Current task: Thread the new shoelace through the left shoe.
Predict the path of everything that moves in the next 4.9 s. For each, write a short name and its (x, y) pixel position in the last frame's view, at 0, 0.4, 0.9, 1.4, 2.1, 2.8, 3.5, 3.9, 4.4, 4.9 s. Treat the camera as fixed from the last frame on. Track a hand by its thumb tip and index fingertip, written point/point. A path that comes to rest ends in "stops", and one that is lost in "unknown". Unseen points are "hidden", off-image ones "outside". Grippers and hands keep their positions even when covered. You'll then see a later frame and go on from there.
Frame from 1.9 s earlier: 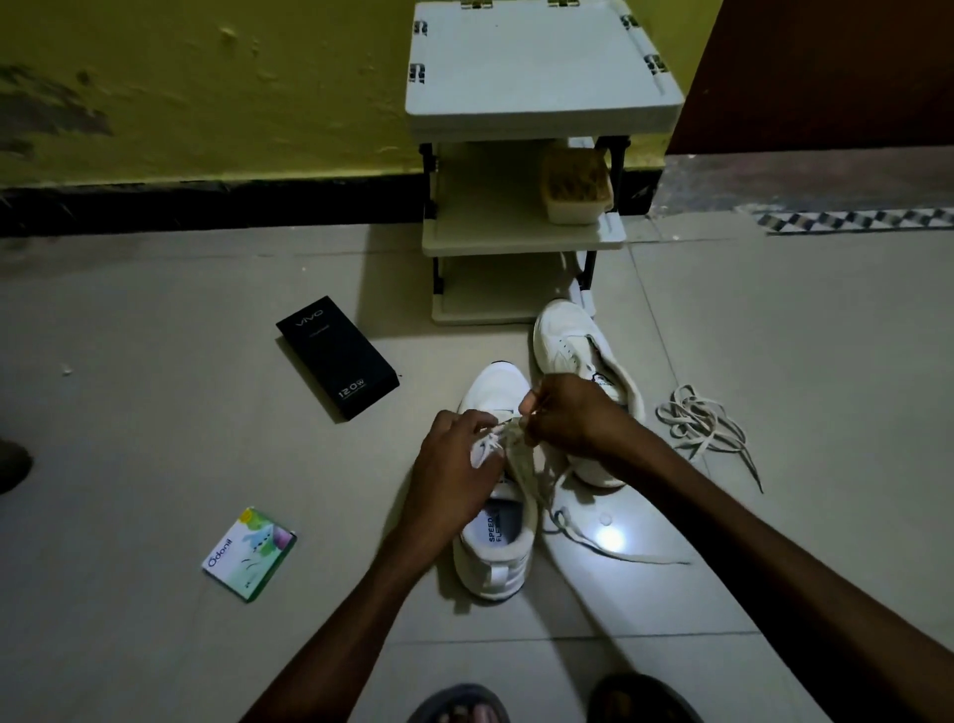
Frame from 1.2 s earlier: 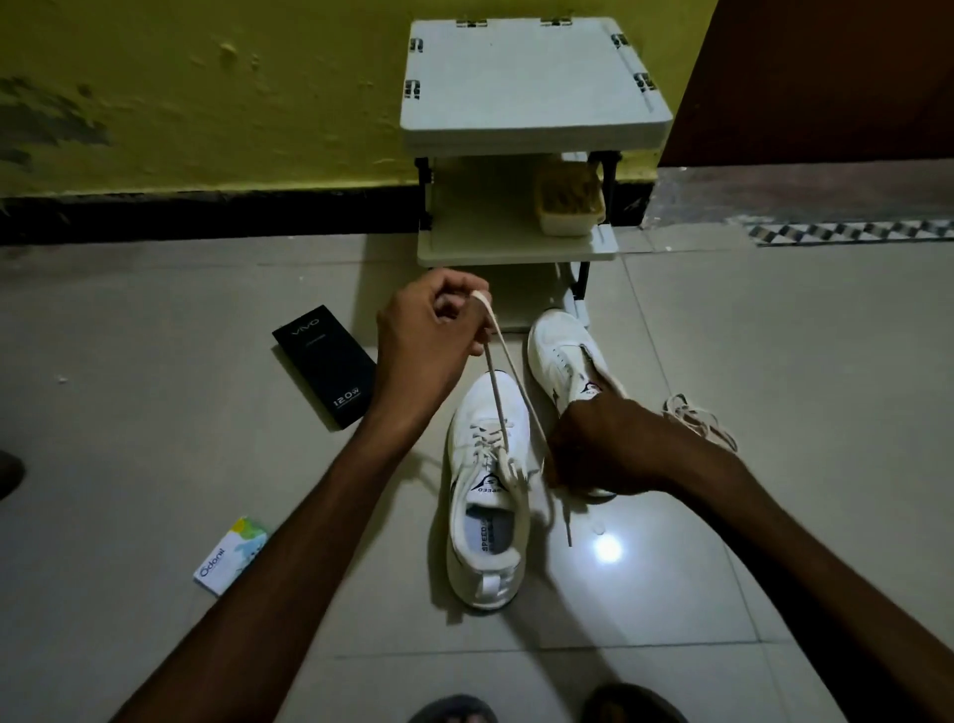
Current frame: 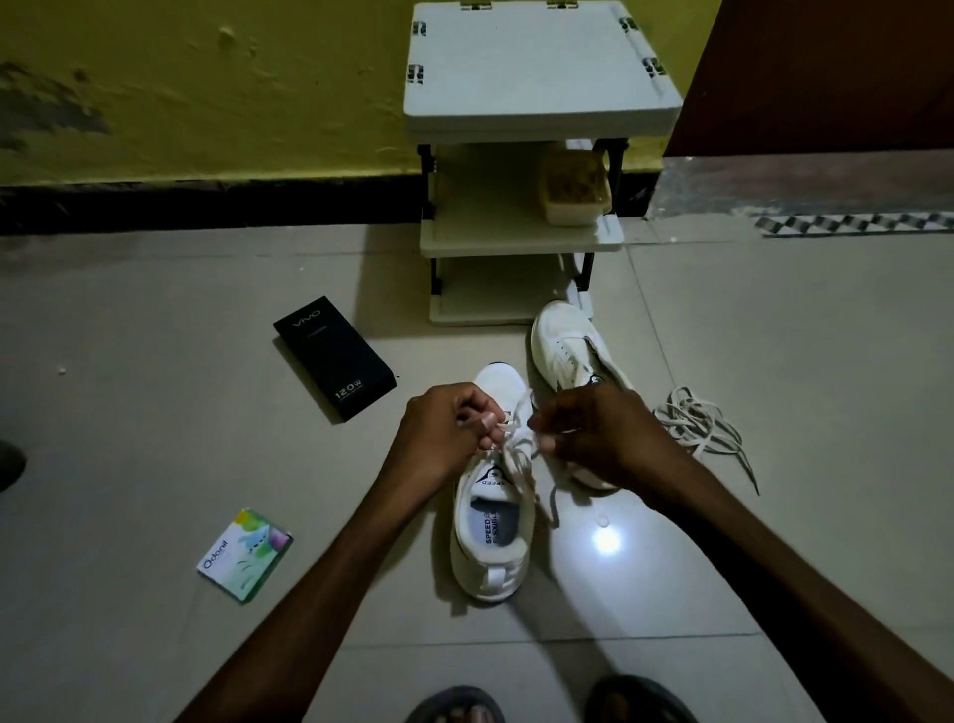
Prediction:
off-white shoelace: (517, 435) (521, 433) (520, 430) (499, 437) (483, 437) stops
left hand: (487, 415)/(498, 421) (500, 414)/(509, 423) (499, 413)/(510, 417) (494, 452)/(479, 454) (464, 456)/(474, 443) (463, 448)/(480, 439) (460, 454)/(477, 439) (461, 455)/(475, 438) (461, 460)/(465, 440) (464, 452)/(477, 446)
right hand: (538, 433)/(526, 425) (562, 441)/(531, 415) (518, 415)/(517, 393) (514, 433)/(514, 445) (483, 452)/(508, 463) (491, 451)/(498, 465) (488, 459)/(503, 479) (487, 447)/(500, 468) (485, 457)/(496, 461) (487, 468)/(494, 479)

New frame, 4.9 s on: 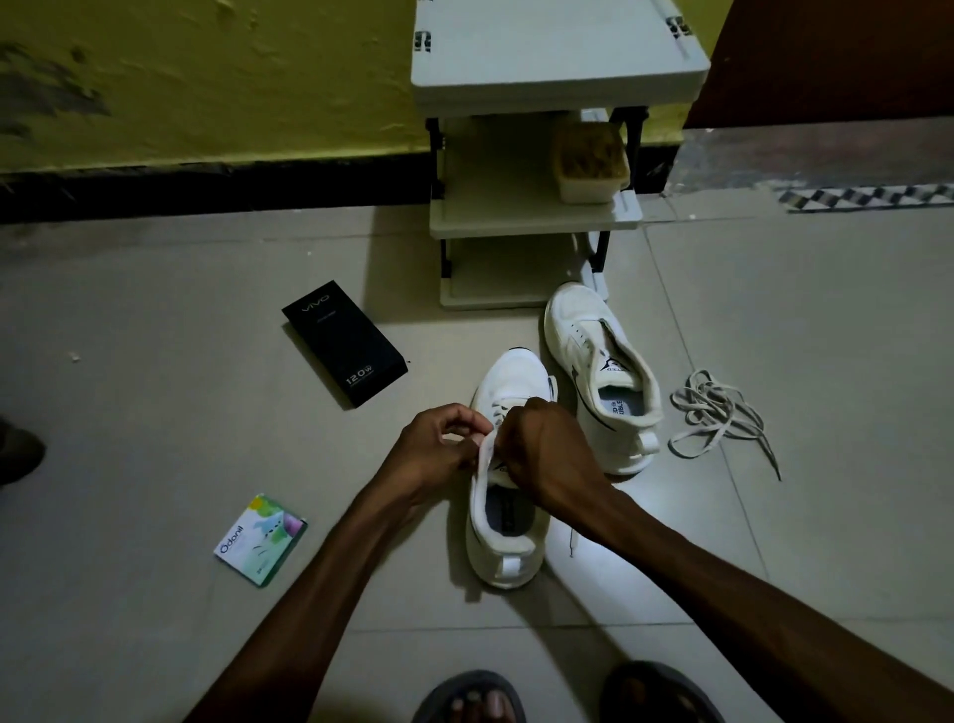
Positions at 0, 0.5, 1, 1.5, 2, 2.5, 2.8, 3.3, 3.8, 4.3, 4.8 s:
off-white shoelace: (496, 419) (500, 420) (461, 400) (504, 417) (478, 367) (483, 437) (497, 429) (517, 421) stops
left hand: (478, 439)/(491, 433) (484, 442)/(487, 427) (375, 304)/(359, 293) (486, 423)/(464, 448) (412, 238)/(431, 290) (454, 358)/(462, 386) (462, 406)/(492, 411) (504, 434)/(512, 438) (528, 441)/(505, 375) (535, 445)/(503, 368) (531, 435)/(501, 367)
right hand: (501, 456)/(509, 467) (482, 437)/(510, 468) (496, 458)/(521, 474) (493, 454)/(527, 480) (499, 458)/(523, 474) (515, 463)/(519, 445) (530, 455)/(535, 456) (541, 460)/(540, 458) (532, 456)/(540, 457) (528, 459)/(537, 453) (527, 461)/(528, 454)

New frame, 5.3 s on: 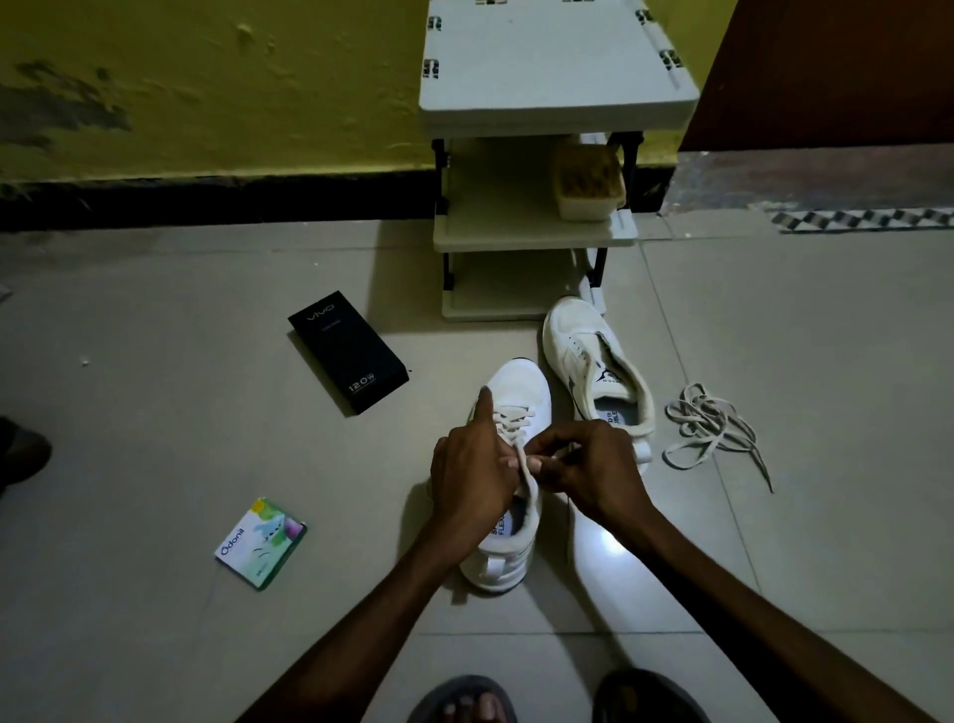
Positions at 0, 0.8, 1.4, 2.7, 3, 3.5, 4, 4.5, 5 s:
off-white shoelace: (513, 428) (546, 421) (511, 433) (542, 465) (541, 461) (516, 439) (533, 452) (535, 449) (538, 445)
left hand: (512, 459)/(479, 382) (518, 474)/(474, 384) (486, 372)/(489, 320) (515, 471)/(513, 440) (514, 449)/(491, 417) (503, 443)/(484, 398) (500, 445)/(499, 407) (512, 439)/(512, 421) (512, 430)/(530, 429)
right hand: (525, 463)/(525, 456) (592, 375)/(584, 380) (524, 449)/(538, 443) (579, 540)/(607, 548) (563, 475)/(576, 477) (506, 479)/(535, 450) (554, 449)/(573, 452) (551, 444)/(569, 461) (531, 433)/(558, 459)

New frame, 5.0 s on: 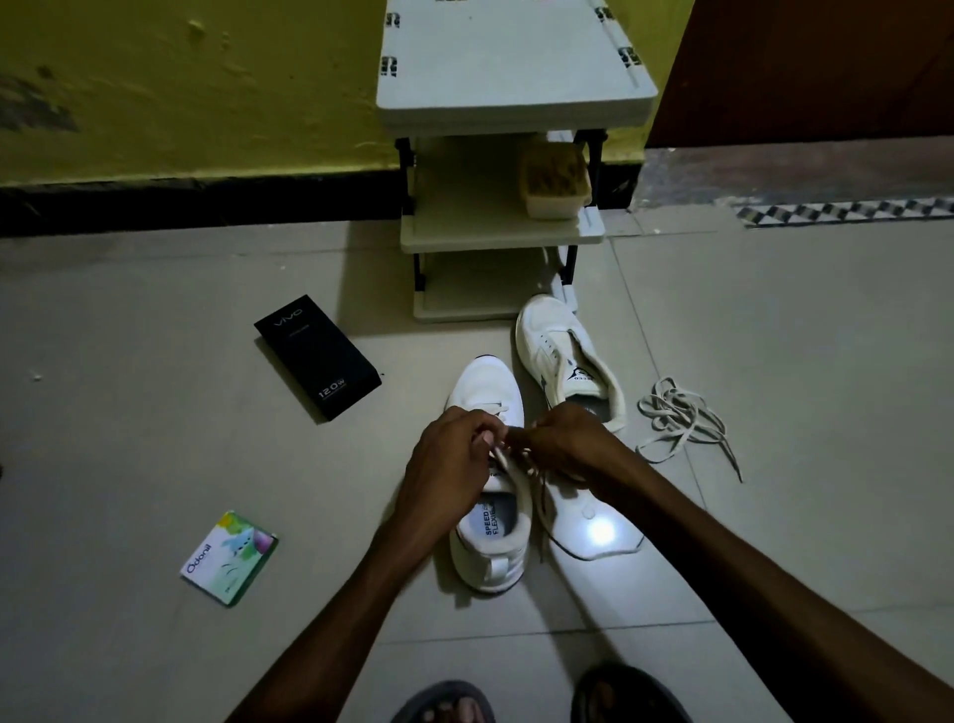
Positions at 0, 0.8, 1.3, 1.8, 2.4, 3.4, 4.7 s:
off-white shoelace: (510, 446) (504, 399) (508, 434) (501, 432) (485, 432) (479, 426) (481, 424)
left hand: (484, 432)/(502, 430) (493, 313)/(496, 326) (494, 416)/(493, 421) (482, 421)/(485, 433) (484, 448)/(472, 442) (463, 465)/(464, 458) (467, 461)/(469, 459)
right hand: (502, 434)/(530, 460) (533, 406)/(547, 421) (516, 433)/(520, 433) (520, 418)/(524, 412) (489, 433)/(488, 441) (478, 458)/(488, 460) (486, 477)/(488, 467)

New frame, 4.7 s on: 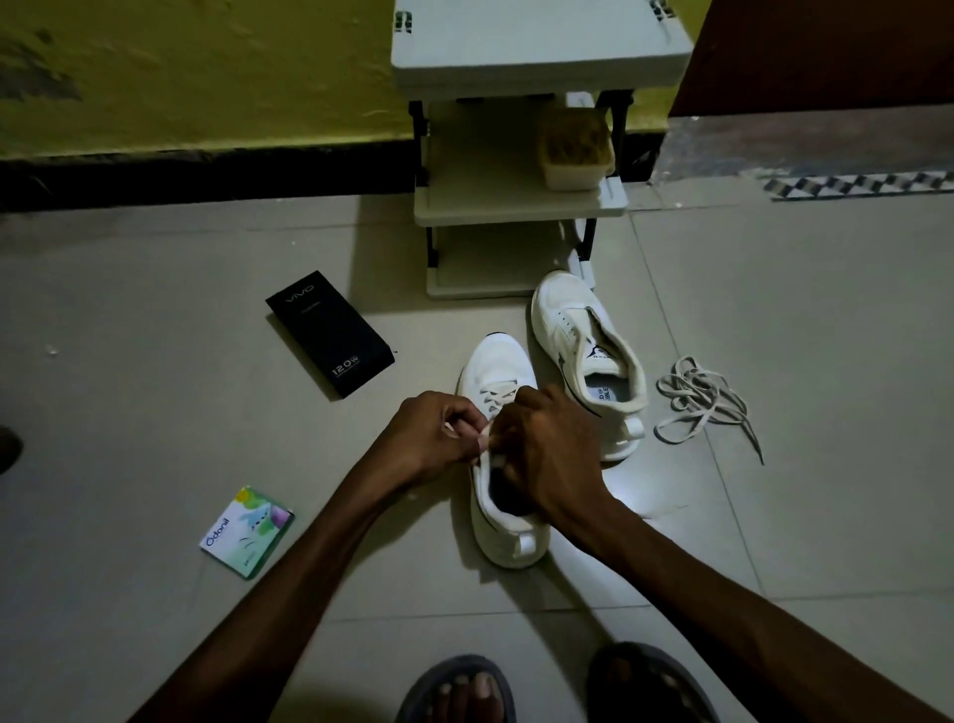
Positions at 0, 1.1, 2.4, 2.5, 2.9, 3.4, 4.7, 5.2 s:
off-white shoelace: (498, 402) (492, 399) (492, 390) (492, 392) (500, 406) (507, 407) (469, 352) (495, 404)
left hand: (484, 440)/(485, 438) (475, 447)/(482, 439) (479, 436)/(485, 426) (481, 439)/(488, 425) (489, 422)/(499, 435) (499, 422)/(504, 422) (430, 251)/(408, 272) (477, 379)/(494, 386)
right hand: (503, 456)/(505, 446) (498, 444)/(495, 421) (509, 458)/(503, 427) (508, 449)/(504, 422) (494, 441)/(508, 442) (506, 445)/(529, 473) (484, 443)/(505, 473) (509, 462)/(527, 433)

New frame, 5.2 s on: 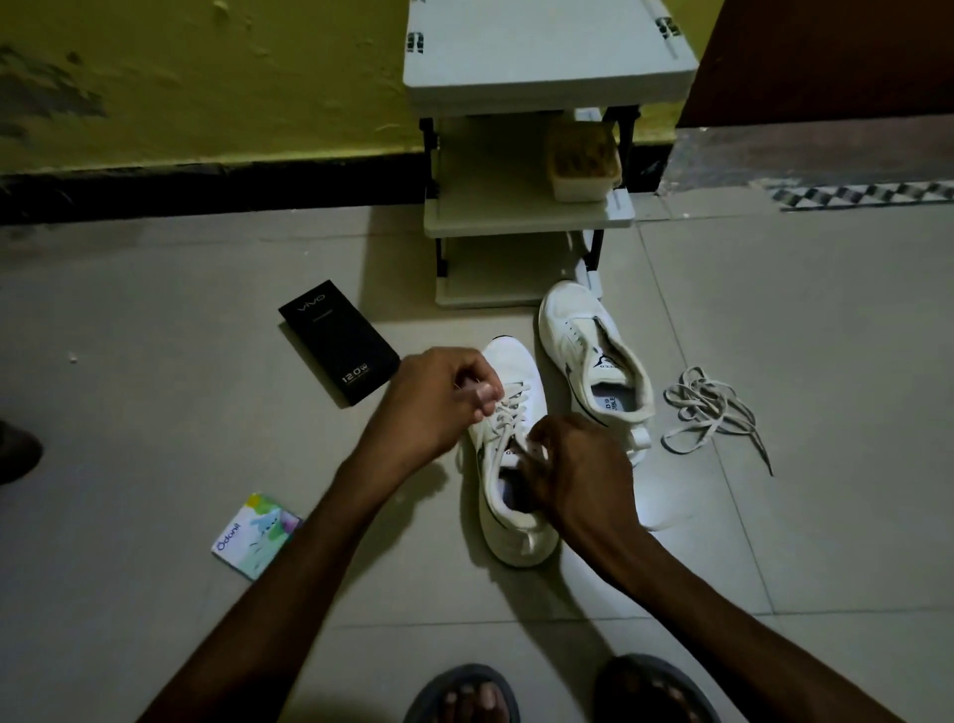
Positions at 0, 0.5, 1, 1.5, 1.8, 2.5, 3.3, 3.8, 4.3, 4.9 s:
off-white shoelace: (502, 413) (513, 410) (516, 404) (513, 401) (510, 406) (509, 408) (507, 409) (512, 410) (547, 400) (509, 400)
left hand: (485, 388)/(502, 395) (514, 437)/(511, 407) (531, 444)/(514, 421) (523, 430)/(505, 422) (528, 443)/(499, 435) (508, 436)/(477, 422) (527, 447)/(486, 419) (519, 430)/(483, 414) (527, 420)/(509, 411) (512, 446)/(475, 396)
right hand: (516, 471)/(534, 442) (532, 446)/(539, 447) (527, 468)/(531, 446) (529, 467)/(531, 443) (526, 466)/(528, 439) (521, 468)/(525, 441) (527, 446)/(526, 440) (547, 452)/(536, 446) (605, 302)/(597, 305) (526, 421)/(544, 419)

